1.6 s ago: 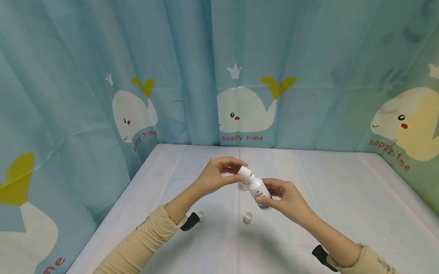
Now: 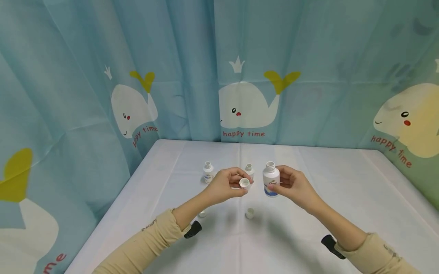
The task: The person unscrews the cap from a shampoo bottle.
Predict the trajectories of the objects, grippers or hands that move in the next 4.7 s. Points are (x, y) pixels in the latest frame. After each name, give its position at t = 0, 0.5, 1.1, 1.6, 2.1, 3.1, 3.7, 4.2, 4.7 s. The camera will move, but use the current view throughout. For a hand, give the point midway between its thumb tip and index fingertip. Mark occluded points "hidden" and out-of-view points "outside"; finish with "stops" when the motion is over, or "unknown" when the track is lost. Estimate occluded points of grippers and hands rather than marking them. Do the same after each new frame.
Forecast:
white shampoo bottle with blue label: (272, 180) (274, 179) (282, 177) (284, 177) (287, 177) stops
white screw cap: (245, 184) (246, 190) (250, 192) (255, 197) (265, 200) (281, 201) (291, 206) (300, 216) (303, 220)
left hand: (249, 187) (249, 192) (252, 193) (258, 200) (267, 204) (282, 205) (293, 210) (302, 220) (304, 224)
right hand: (269, 180) (272, 179) (280, 179) (284, 178) (287, 178) (292, 176) (291, 178) stops

